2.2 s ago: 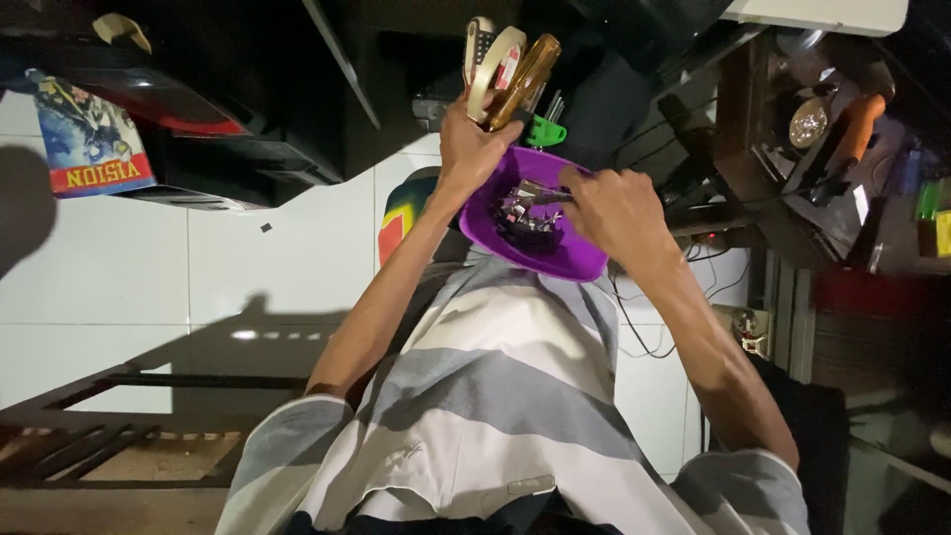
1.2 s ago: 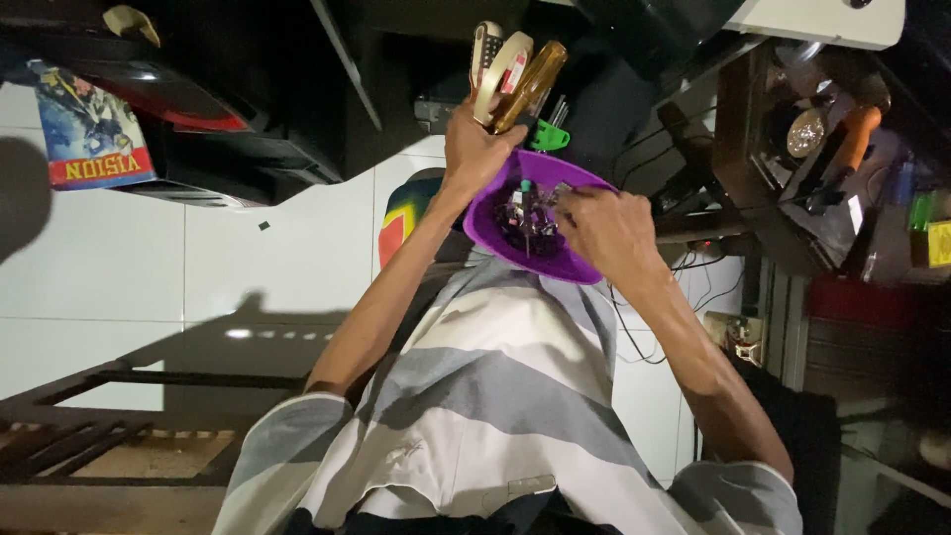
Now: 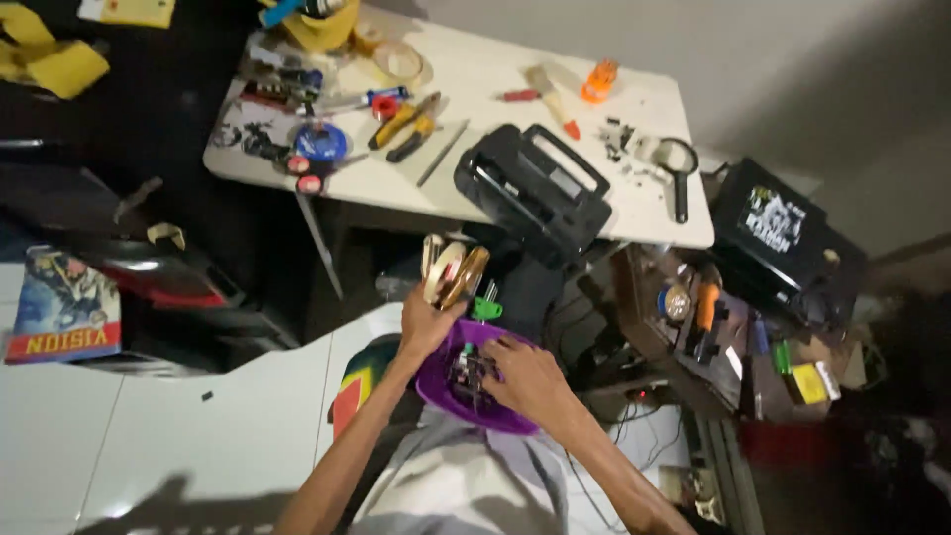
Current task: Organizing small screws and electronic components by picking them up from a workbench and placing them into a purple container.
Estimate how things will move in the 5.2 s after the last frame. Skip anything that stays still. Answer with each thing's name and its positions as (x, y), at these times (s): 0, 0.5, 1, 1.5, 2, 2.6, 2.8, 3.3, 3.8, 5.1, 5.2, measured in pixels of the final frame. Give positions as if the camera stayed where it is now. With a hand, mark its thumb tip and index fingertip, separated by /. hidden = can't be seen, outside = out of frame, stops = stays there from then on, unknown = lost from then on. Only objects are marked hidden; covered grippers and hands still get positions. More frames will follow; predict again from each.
long thin metal screw: hidden hidden (542, 115) (542, 121) (540, 127) (539, 135) (536, 131) (540, 130) (532, 132) stops
right hand: (488, 376)/(485, 357) (552, 208)/(561, 201) (539, 133)/(536, 129) (537, 141)/(536, 131) (539, 139)/(539, 132) (541, 143)/(535, 134) stops

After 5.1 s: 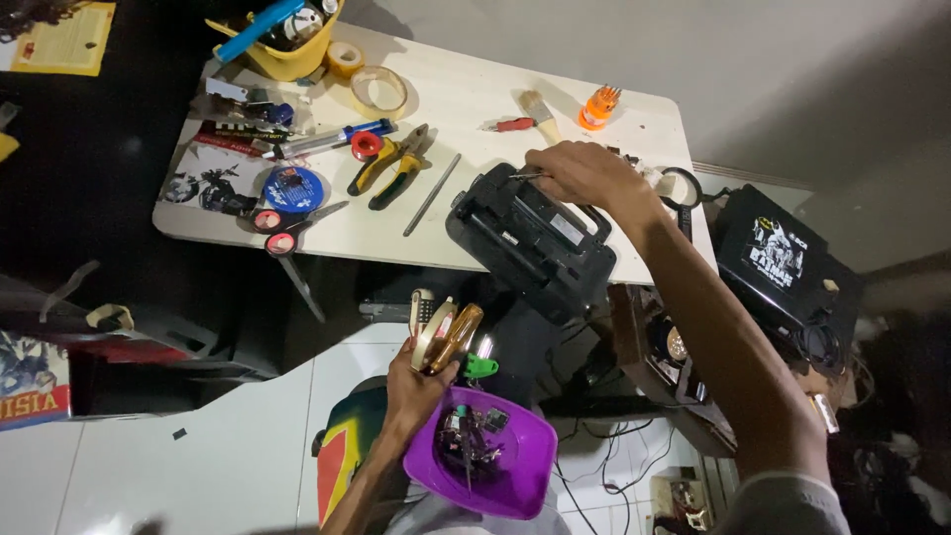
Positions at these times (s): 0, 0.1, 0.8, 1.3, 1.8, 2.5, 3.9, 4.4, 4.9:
long thin metal screw: (523, 175) (522, 176) (526, 172) (533, 168) (537, 172) (552, 171) hidden hidden hidden
left hand: (461, 369)/(450, 348) (459, 367)/(448, 347) (460, 367)/(450, 347) (462, 368)/(453, 350) (458, 367)/(449, 351) (459, 368)/(448, 353) (454, 356)/(435, 336) (460, 359)/(442, 338) (462, 358)/(443, 340)
right hand: (544, 183)/(538, 179) (544, 184)/(536, 179) (537, 184)/(539, 179) (536, 180)/(537, 171) (534, 183)/(537, 172) (569, 171)/(557, 168) (479, 413)/(489, 398) (490, 461)/(497, 457) (495, 431)/(487, 401)

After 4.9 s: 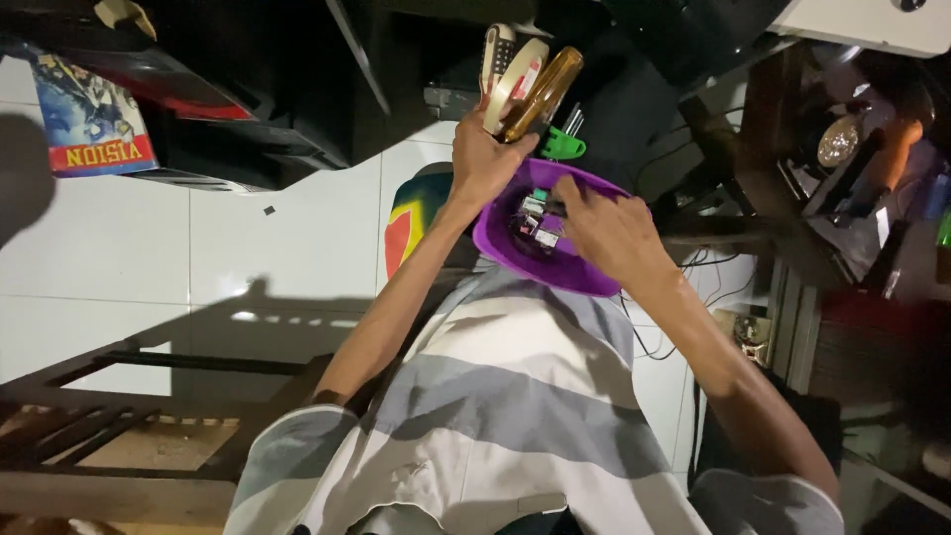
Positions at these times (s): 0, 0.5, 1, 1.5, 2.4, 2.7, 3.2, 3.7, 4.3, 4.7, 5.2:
bundle of tape roll, amber-handled tools and hex keys: (528, 89) (526, 89) (525, 89) (523, 93) (523, 108) (520, 110) (523, 106) (528, 99) stops
long thin metal screw: hidden hidden hidden (559, 253) (788, 41) outside hidden hidden hidden hidden hidden
left hand: (541, 133)/(521, 111) (536, 135)/(526, 108) (534, 139)/(528, 113) (537, 139)/(528, 114) (537, 154)/(524, 126) (535, 150)/(526, 124) (529, 151)/(516, 118) (542, 144)/(524, 115) stops
right hand: (569, 225)/(565, 190) (558, 229)/(563, 192) (540, 222)/(548, 202) (602, 237)/(604, 256) (701, 186)/(700, 160) outside (765, 112)/(776, 122) (539, 252)/(537, 244) (550, 251)/(556, 248) (554, 242)/(535, 238) (557, 245)/(552, 239)

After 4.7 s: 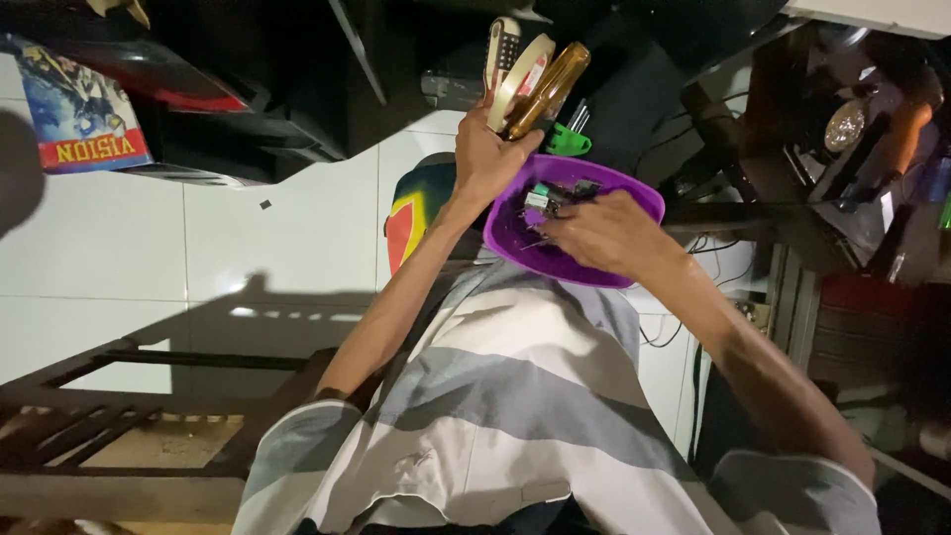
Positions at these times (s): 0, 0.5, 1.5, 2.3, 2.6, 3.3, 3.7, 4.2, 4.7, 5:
bundle of tape roll, amber-handled tools and hex keys: (532, 86) (531, 87) (531, 87) (532, 86) (532, 86) (527, 78) (511, 34) (575, 110) (557, 102) (547, 102)
left hand: (540, 136)/(522, 111) (540, 134)/(525, 111) (539, 133)/(526, 111) (548, 134)/(526, 111) (547, 135)/(525, 112) (539, 127)/(522, 99) (518, 81)/(506, 40) (567, 157)/(570, 145) (557, 149)/(555, 117) (546, 148)/(542, 114)
right hand: (557, 233)/(537, 229) (559, 235)/(554, 230) (561, 231)/(545, 226) (571, 233)/(568, 224) (578, 224)/(590, 207) (628, 198)/(668, 186) (639, 206)/(665, 237) (634, 211)/(670, 241) (568, 252)/(540, 232) (561, 241)/(543, 221)

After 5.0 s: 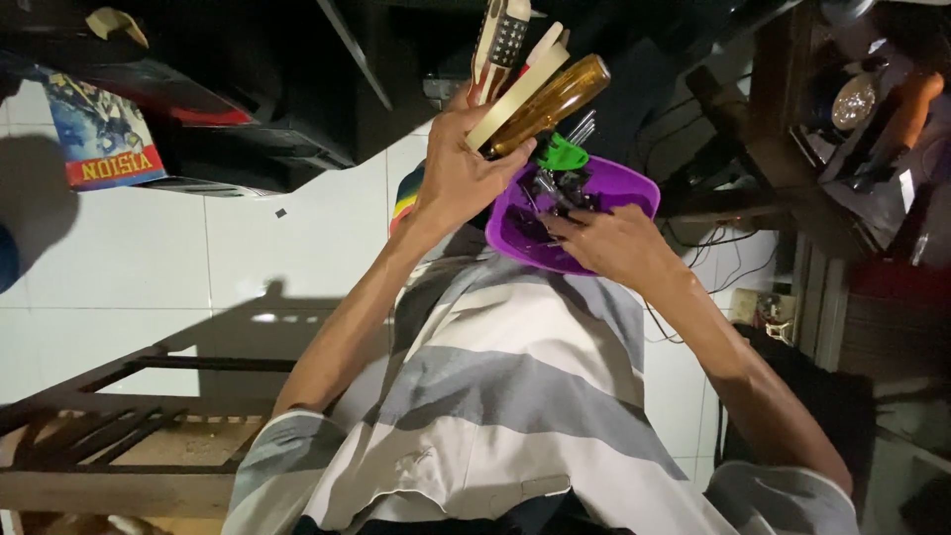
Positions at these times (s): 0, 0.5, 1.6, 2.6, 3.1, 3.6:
bundle of tape roll, amber-handled tools and hex keys: (530, 95) (533, 98) (521, 84) (514, 87) stops
long thin metal screw: hidden hidden hidden (672, 124) outside hidden
left hand: (533, 142)/(527, 108) (534, 142)/(530, 109) (531, 136)/(523, 102) (531, 133)/(504, 101) (531, 136)/(517, 117) (531, 130)/(519, 104)
right hand: (559, 235)/(540, 216) (551, 212)/(548, 223) (567, 216)/(568, 217) (656, 154)/(653, 158) outside (884, 44)/(899, 45)

